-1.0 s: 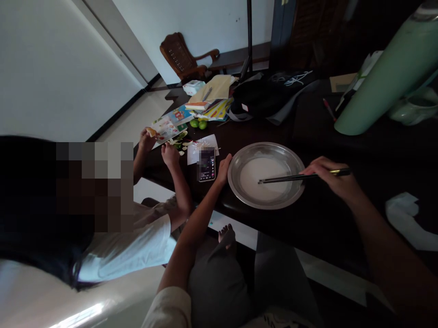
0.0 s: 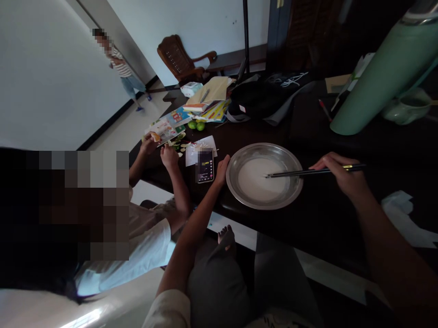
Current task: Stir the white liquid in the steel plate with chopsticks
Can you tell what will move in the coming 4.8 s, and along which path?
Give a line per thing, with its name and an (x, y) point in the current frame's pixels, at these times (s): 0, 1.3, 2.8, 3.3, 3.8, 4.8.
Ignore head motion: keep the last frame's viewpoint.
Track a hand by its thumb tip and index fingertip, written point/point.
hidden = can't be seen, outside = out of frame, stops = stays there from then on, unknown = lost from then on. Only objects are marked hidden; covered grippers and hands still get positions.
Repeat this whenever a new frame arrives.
pair of black chopsticks with gold bands: (315, 171) (300, 175) (300, 177) (302, 175) (309, 173) (308, 177)
left hand: (231, 152)/(230, 165) (232, 152)/(230, 166) (231, 152)/(231, 165) (230, 179)/(239, 181) (255, 239)/(276, 205) (235, 148)/(233, 161)
right hand: (316, 158)/(311, 171) (306, 165)/(303, 174) (308, 164)/(304, 174) (307, 165)/(303, 174) (312, 162)/(309, 173) (310, 162)/(307, 175)

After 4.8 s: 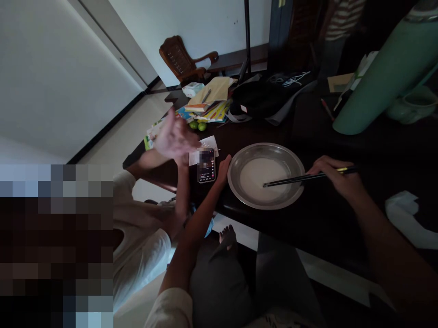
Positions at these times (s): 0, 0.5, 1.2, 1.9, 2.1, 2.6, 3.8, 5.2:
pair of black chopsticks with gold bands: (310, 177) (299, 176) (308, 179) (316, 174) (298, 179) (313, 172) (316, 175) (305, 174)
right hand: (313, 162)/(309, 175) (305, 167)/(301, 175) (311, 165)/(308, 178) (316, 161)/(311, 174) (305, 169)/(301, 177) (314, 161)/(309, 171) (316, 161)/(312, 174) (308, 165)/(305, 174)

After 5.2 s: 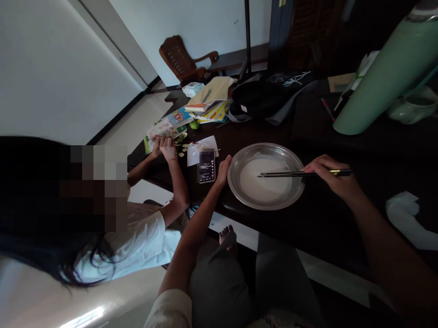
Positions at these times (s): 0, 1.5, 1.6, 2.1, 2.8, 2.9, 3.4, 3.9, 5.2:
pair of black chopsticks with gold bands: (305, 174) (309, 174) (309, 179) (300, 182) (307, 181) (299, 181) (312, 173) (313, 180) (307, 174)

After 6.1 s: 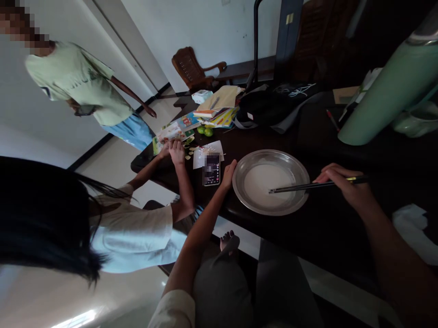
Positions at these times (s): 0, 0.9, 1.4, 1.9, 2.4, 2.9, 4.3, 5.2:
pair of black chopsticks with gold bands: (319, 185) (302, 184) (313, 180) (317, 183) (304, 185) (313, 178) (305, 186) (320, 180)
right hand: (320, 170)/(315, 184) (309, 177)/(305, 182) (315, 171)/(311, 178) (319, 169)/(315, 181) (311, 175)/(306, 183) (317, 169)/(312, 177) (312, 174)/(309, 183) (319, 169)/(315, 179)

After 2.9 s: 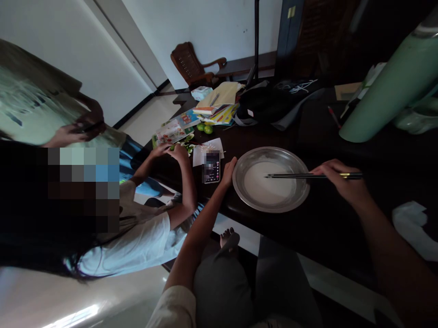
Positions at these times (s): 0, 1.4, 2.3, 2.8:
pair of black chopsticks with gold bands: (314, 176) (306, 184) (321, 177) (314, 182)

